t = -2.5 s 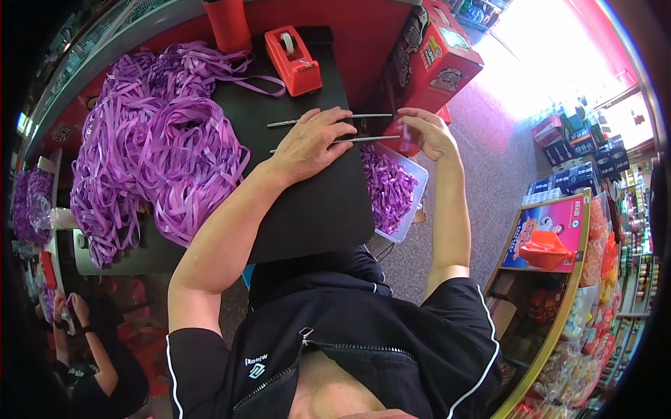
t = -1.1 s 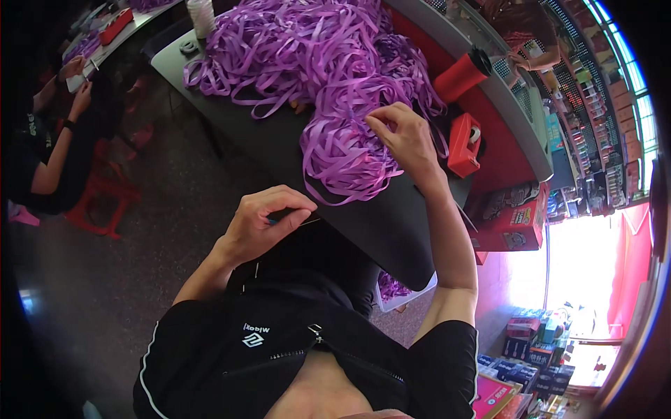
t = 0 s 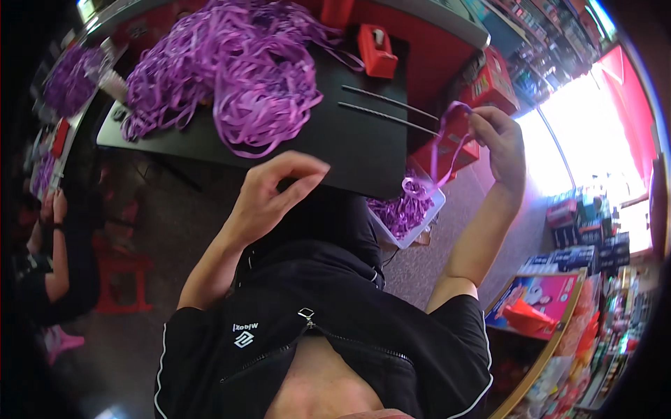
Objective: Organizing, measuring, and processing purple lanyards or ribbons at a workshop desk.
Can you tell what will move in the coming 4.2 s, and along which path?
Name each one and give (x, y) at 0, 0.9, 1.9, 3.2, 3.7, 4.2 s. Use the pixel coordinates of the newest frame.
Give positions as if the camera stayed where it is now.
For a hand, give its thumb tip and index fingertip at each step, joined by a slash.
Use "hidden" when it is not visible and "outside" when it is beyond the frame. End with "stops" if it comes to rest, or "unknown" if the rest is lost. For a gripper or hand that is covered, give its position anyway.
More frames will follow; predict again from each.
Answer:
purple ribbon lanyard: (445, 136) (422, 123) (408, 125) (396, 141) (393, 144) (394, 139)
left hand: (313, 177)/(320, 167) (425, 108)/(421, 105) (413, 111)/(410, 109) stops
right hand: (471, 115)/(464, 113) (425, 128)/(420, 128) (410, 123)/(406, 120) (387, 164)/(383, 162) (381, 174)/(380, 175) (387, 166)/(389, 167)

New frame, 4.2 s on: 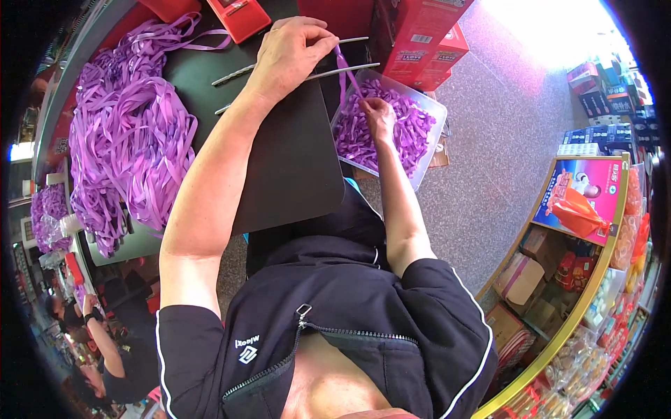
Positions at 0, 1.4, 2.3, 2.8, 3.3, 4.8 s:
purple ribbon lanyard: (345, 75) (354, 106) (378, 144) (352, 65) (360, 151) (336, 3)
left hand: (331, 41)/(328, 37) (343, 43)/(336, 41) (347, 44)/(342, 43) (353, 45)/(343, 43) (352, 43)/(342, 41) (328, 51)/(333, 43)
right hand: (361, 102)/(364, 100) (367, 184)/(366, 179) (386, 299)/(383, 258) (362, 133)/(335, 71) (365, 288)/(363, 265) outside

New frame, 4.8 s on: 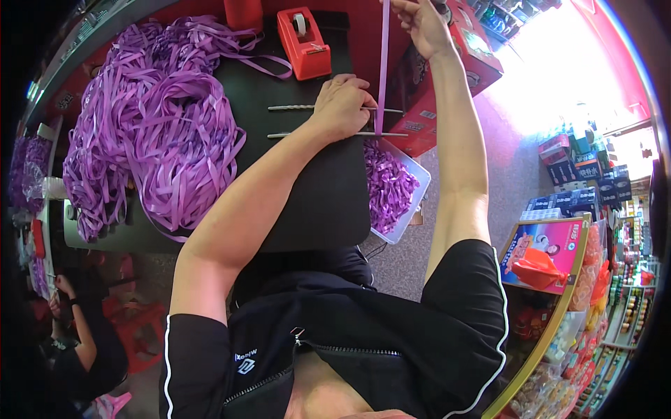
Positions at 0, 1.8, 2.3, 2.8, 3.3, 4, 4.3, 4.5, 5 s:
purple ribbon lanyard: (383, 73) (387, 150) (385, 159) (383, 158) (387, 129) (378, 106) (378, 115) (381, 123) (377, 128)
right hand: outside/(388, 2) (429, 208)/(400, 193) (401, 222)/(394, 214) (401, 227)/(392, 216) (430, 130)/(411, 117) (388, 71)/(375, 74) (382, 88)/(370, 94) (380, 115)/(371, 121) (394, 151)/(379, 149)

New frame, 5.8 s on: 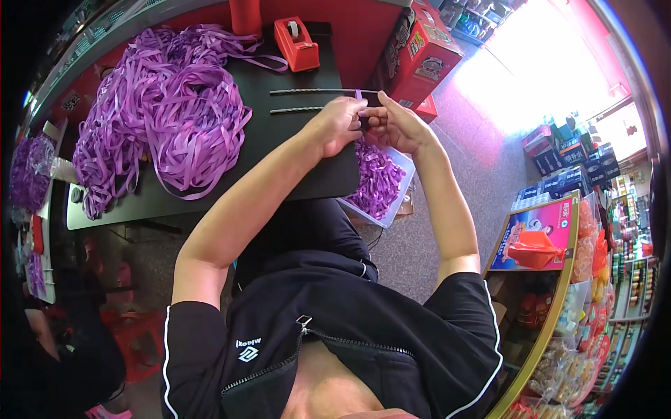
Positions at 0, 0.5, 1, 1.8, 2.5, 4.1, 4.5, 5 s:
piece of clear tape: hidden hidden hidden (319, 45) (320, 48) (374, 89) stops
left hand: (360, 98)/(364, 104) (342, 73)/(355, 83) (345, 72)/(360, 84) (342, 69)/(363, 80) (342, 71)/(365, 71) (368, 88)/(368, 89) stops
right hand: (382, 93)/(366, 114) (381, 97)/(374, 102) (317, 34)/(320, 43) (323, 38)/(326, 48) (323, 52)/(323, 58) (384, 88)/(379, 96) stops

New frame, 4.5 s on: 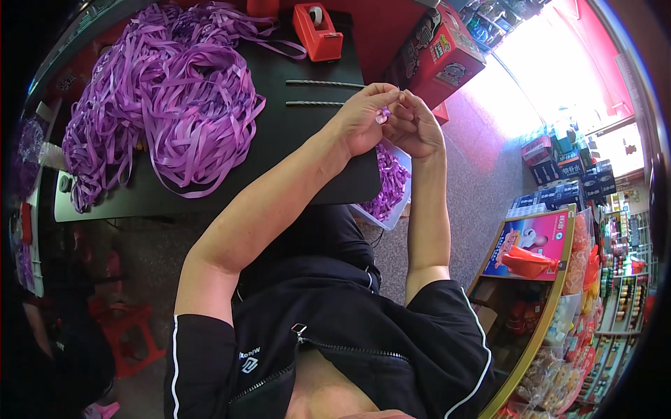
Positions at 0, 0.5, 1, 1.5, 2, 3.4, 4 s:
piece of clear tape: (402, 90) (403, 88) (431, 76) (407, 86) (402, 93) (383, 95) (381, 96)
left hand: (397, 89)/(396, 90) (395, 88)/(397, 92) (391, 91)/(392, 88) (392, 85)/(400, 87) (395, 91)/(392, 91) (367, 72)/(384, 79) (367, 72)/(383, 78)
right hand: (408, 91)/(403, 98) (413, 91)/(406, 95) (429, 83)/(420, 74) (419, 93)/(407, 84) (402, 107)/(398, 101) (387, 94)/(384, 98) (381, 97)/(387, 104)

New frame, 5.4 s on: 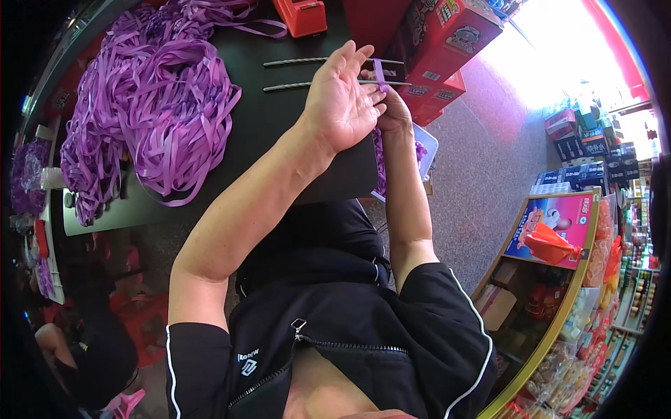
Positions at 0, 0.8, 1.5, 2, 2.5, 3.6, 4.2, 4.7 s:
right hand: (382, 81)/(362, 71) (385, 78)/(365, 75) (395, 73)/(381, 77) (404, 68)/(397, 77) (391, 78)/(385, 79) (405, 68)/(409, 69) (378, 69)/(384, 69) (400, 58)/(406, 59)

